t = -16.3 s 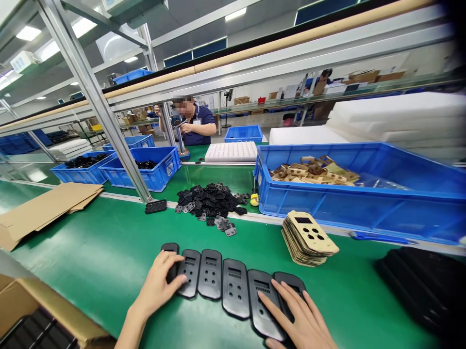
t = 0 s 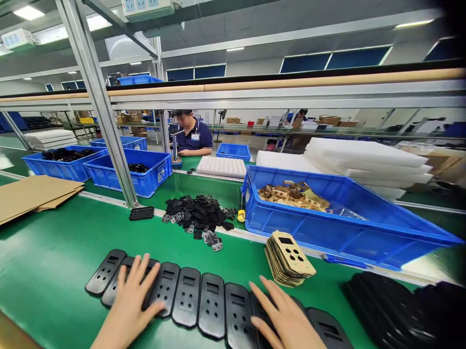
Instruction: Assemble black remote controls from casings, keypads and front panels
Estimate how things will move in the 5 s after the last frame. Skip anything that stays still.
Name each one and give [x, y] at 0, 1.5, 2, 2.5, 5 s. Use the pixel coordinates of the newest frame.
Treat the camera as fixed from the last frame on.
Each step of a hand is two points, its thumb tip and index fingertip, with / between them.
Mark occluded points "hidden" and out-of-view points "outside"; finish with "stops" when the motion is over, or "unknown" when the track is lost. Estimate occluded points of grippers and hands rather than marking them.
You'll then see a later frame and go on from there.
black rubber keypad: hidden [97, 276] [98, 276] [108, 271] [104, 274]
left hand: [156, 300]/[159, 268] [99, 272]/[99, 270] [99, 273]/[100, 272] [116, 262]/[115, 254] [122, 286]/[124, 275]

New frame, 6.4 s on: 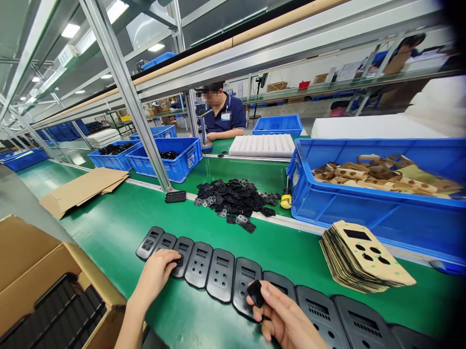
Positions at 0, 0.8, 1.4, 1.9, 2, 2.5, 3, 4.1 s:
black rubber keypad: [178, 261] [200, 266] hidden hidden hidden hidden hidden hidden
black rubber keypad: hidden hidden [199, 272] [194, 262] [196, 267] [198, 268] [197, 266] hidden
left hand: [174, 260]/[183, 258] [205, 271]/[208, 254] [189, 273]/[199, 270] [198, 270]/[197, 255] [200, 274]/[195, 256] [198, 270]/[200, 262] [194, 269]/[198, 258] [234, 219]/[231, 216]
right hand: [256, 284]/[251, 290] [255, 288]/[244, 286] [255, 292]/[237, 283] [250, 295]/[235, 287] [250, 295]/[235, 287] [249, 296]/[234, 288] [244, 272]/[236, 273] [271, 245]/[271, 253]

